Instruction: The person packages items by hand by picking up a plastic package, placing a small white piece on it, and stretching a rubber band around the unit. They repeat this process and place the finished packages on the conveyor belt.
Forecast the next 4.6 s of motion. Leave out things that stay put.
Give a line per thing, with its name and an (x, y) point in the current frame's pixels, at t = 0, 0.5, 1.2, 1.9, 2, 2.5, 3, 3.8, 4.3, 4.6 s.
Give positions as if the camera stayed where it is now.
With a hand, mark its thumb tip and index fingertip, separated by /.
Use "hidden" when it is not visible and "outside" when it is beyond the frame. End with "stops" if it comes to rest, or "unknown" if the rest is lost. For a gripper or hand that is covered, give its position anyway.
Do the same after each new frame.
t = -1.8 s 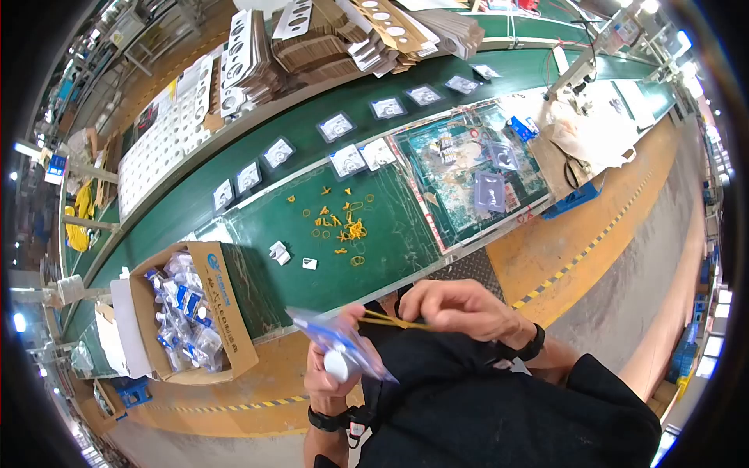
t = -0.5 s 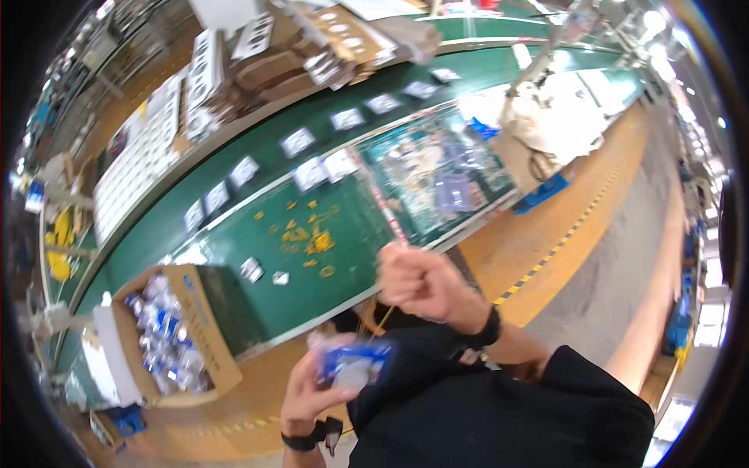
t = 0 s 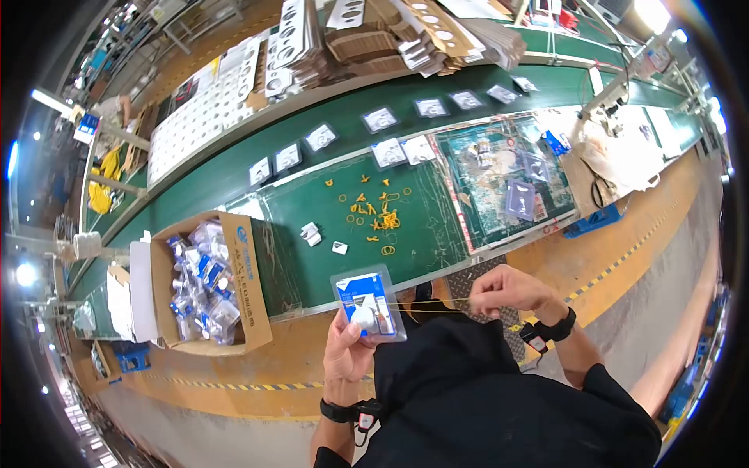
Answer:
blue and clear blister package: (367, 305) (394, 338) (331, 321) (224, 303) (222, 306) (185, 256) (180, 252) (180, 252) hidden hidden
blue and clear blister package: (260, 172) (260, 172) (260, 172) (260, 172) (260, 172) (260, 172) (251, 170) (315, 291) (449, 326) (482, 332)
left hand: (360, 329)/(364, 298) (408, 352)/(397, 340) (327, 337)/(324, 308) (211, 304)/(221, 298) (213, 308)/(222, 304) (180, 272)/(190, 272) (192, 318)/(197, 309) (309, 320)/(321, 298) (454, 361)/(460, 329) (490, 367)/(496, 335)
right hand: (470, 299)/(475, 311) (397, 318)/(405, 314) (339, 290)/(342, 276) (221, 294)/(233, 300) (210, 289)/(222, 297) (286, 246)/(293, 247) (252, 181)/(243, 173) (315, 274)/(308, 249) (495, 322)/(487, 304) (544, 293)/(518, 303)

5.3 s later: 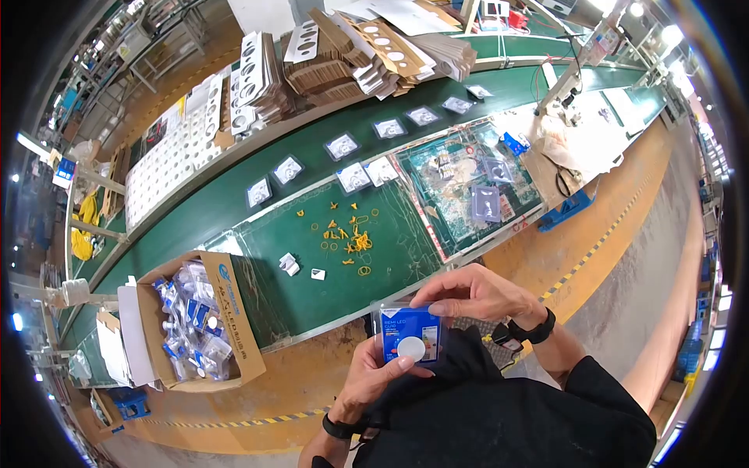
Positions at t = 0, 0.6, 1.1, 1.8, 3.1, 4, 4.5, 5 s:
blue and clear blister package: (408, 333) (329, 328) (285, 332) (324, 302) (324, 302) (298, 325) (326, 299) (333, 326)
small white piece: (317, 274) (317, 274) (314, 273) (366, 285) (335, 307) (305, 329) (319, 333) (339, 338)
yellow rubber band: hidden hidden hidden hidden hidden (357, 241) (321, 279) (360, 274)
left hand: (411, 357)/(419, 334) (331, 339)/(332, 331) (287, 344)/(288, 334) (338, 318)/(330, 304) (321, 319)/(329, 306) (301, 332)/(301, 329) (325, 320)/(329, 292) (327, 351)/(334, 310)
right hand: (433, 311)/(415, 303) (345, 271)/(339, 273) (311, 278)/(316, 274) (362, 287)/(362, 278) (346, 285)/(335, 281) (359, 239)/(365, 240) (333, 277)/(335, 281) (394, 227)/(387, 235)

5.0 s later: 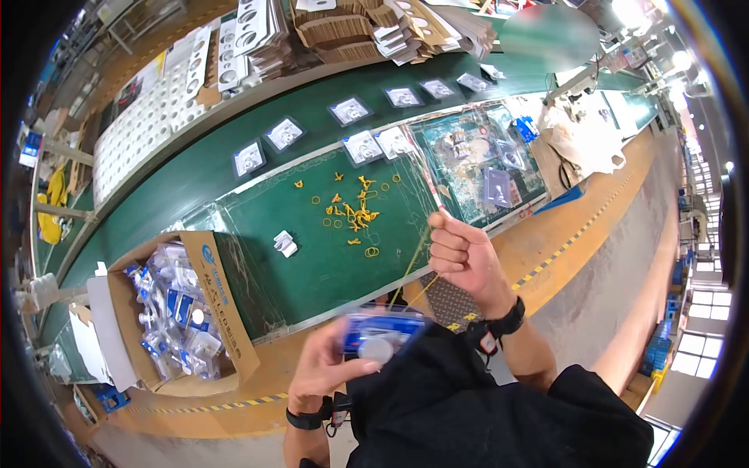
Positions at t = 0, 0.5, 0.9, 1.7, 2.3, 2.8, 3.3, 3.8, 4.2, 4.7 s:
blue and clear blister package: (379, 335) (412, 351) (424, 366) (181, 343) hidden hidden hidden hidden hidden hidden
blue and clear blister package: (362, 147) (362, 147) (362, 147) (362, 147) (359, 144) (299, 252) (312, 349) (271, 343) (274, 312) (304, 333)
small white piece: (369, 342) (415, 355) hidden hidden hidden hidden hidden hidden hidden hidden
small white piece: hidden hidden hidden hidden hidden hidden hidden hidden (304, 259) (325, 265)
yellow rubber band: (414, 273) (473, 311) (413, 362) hidden hidden hidden hidden hidden hidden hidden
left hand: (381, 368)/(377, 314) (411, 381)/(407, 349) (427, 377)/(420, 359) (182, 352)/(184, 350) (184, 363)/(178, 356) (289, 284)/(288, 256) (323, 363)/(321, 352) (269, 354)/(272, 348) (272, 318)/(275, 314) (312, 343)/(311, 337)
right hand: (451, 216)/(445, 226) (503, 253)/(502, 269) (448, 374)/(442, 353) (303, 299)/(311, 303) (345, 157)/(349, 141) (315, 254)/(299, 241) (355, 285)/(354, 287) (279, 245)/(277, 240) (303, 234)/(304, 228) (324, 270)/(322, 260)

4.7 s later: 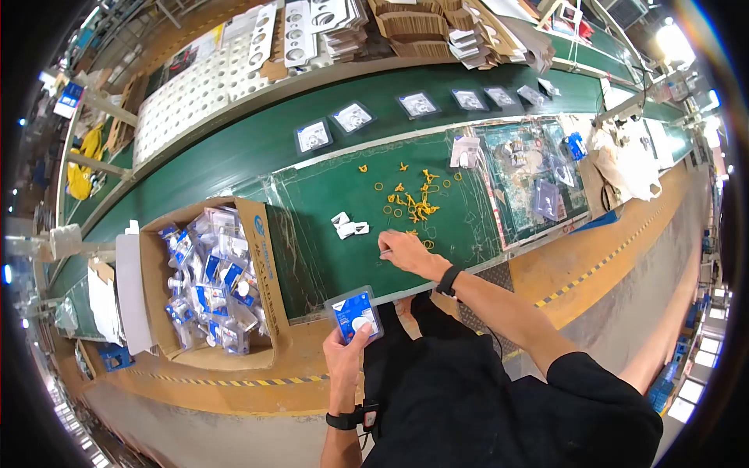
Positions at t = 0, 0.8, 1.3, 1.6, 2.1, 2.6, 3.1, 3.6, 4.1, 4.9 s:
blue and clear blister package: (355, 316) (422, 331) (442, 324) (446, 317) (476, 316) (483, 318) (408, 287) (372, 262) (371, 266) (388, 292)
small white piece: (384, 250) (504, 282) (497, 299) (494, 296) (505, 295) (496, 315) (412, 282) (371, 252) (372, 259) (389, 286)
left hand: (366, 326)/(363, 320) (447, 355)/(436, 336) (472, 343)/(461, 330) (476, 336)/(465, 323) (490, 338)/(485, 319) (495, 339)/(488, 318) (419, 298)/(412, 282) (382, 265)/(377, 259) (381, 270)/(377, 265) (398, 299)/(392, 291)
right hand: (381, 256)/(381, 246) (510, 281)/(497, 279) (499, 305)/(496, 294) (492, 300)/(491, 288) (511, 291)/(505, 287) (514, 308)/(503, 308) (463, 212)/(461, 204) (441, 193)/(440, 190) (441, 209)/(445, 207) (438, 237)/(441, 236)

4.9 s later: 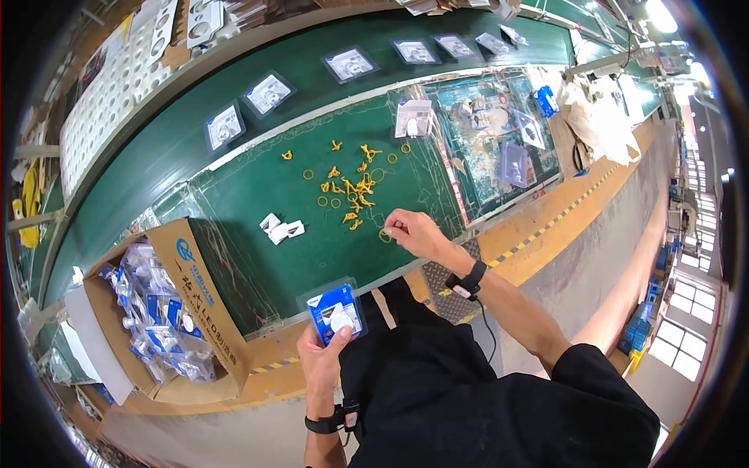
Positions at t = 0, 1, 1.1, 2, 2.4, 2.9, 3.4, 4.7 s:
blue and clear blister package: (335, 312) (367, 312) (397, 324) (467, 372) (437, 364) (458, 374) (478, 393) (422, 354)
small white piece: (334, 311) (367, 313) (399, 326) (488, 393) (465, 402) (484, 403) (497, 416) hidden
yellow rubber band: (385, 235) (398, 253) (404, 273) (480, 335) (497, 357) (507, 357) (515, 357) hidden
left hand: (346, 327)/(339, 314) (379, 339)/(369, 303) (406, 357)/(389, 290) (486, 424)/(485, 383) (471, 434)/(459, 386) (498, 430)/(479, 388) (502, 442)/(493, 408) (458, 385)/(444, 370)
right hand: (387, 231)/(390, 228) (401, 250)/(403, 246) (417, 278)/(417, 271) (481, 318)/(476, 326) (528, 382)/(511, 372) (536, 378)/(517, 382) (545, 352)/(532, 346) (473, 396)/(453, 390)

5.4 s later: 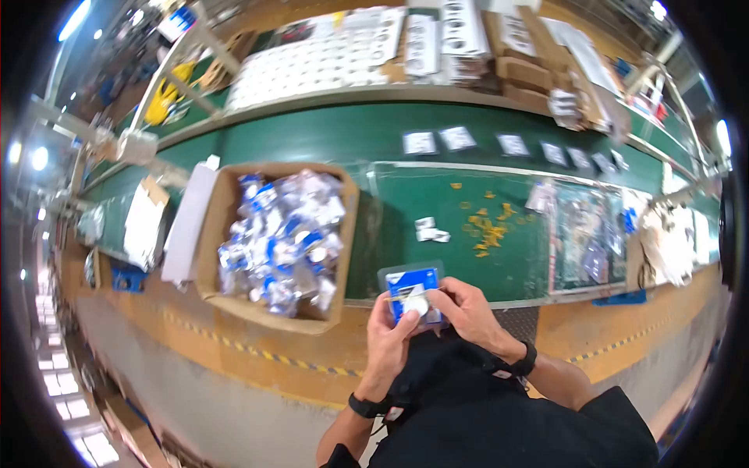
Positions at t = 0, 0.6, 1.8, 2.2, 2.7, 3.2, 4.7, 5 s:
blue and clear blister package: (413, 295) (239, 238) hidden hidden hidden hidden hidden hidden
blue and clear blister package: (419, 143) (419, 143) (447, 303) (433, 308) (409, 297) (448, 284) (489, 304) (491, 309)
small white piece: (442, 236) (442, 236) (442, 236) (442, 236) (462, 243) (510, 260) (531, 299) (534, 302)
left hand: (415, 310)/(404, 291) (238, 261)/(248, 259) (461, 284)/(462, 290) (459, 311)/(453, 301) (424, 297)/(415, 291) (488, 296)/(478, 285) (538, 327)/(533, 306) (542, 331)/(537, 309)
right hand: (429, 296)/(425, 300) (377, 238)/(380, 239) (483, 274)/(477, 263) (470, 267)/(467, 268) (455, 244)/(458, 241) (525, 267)/(527, 258) (557, 306)/(557, 293) (561, 307)/(558, 296)

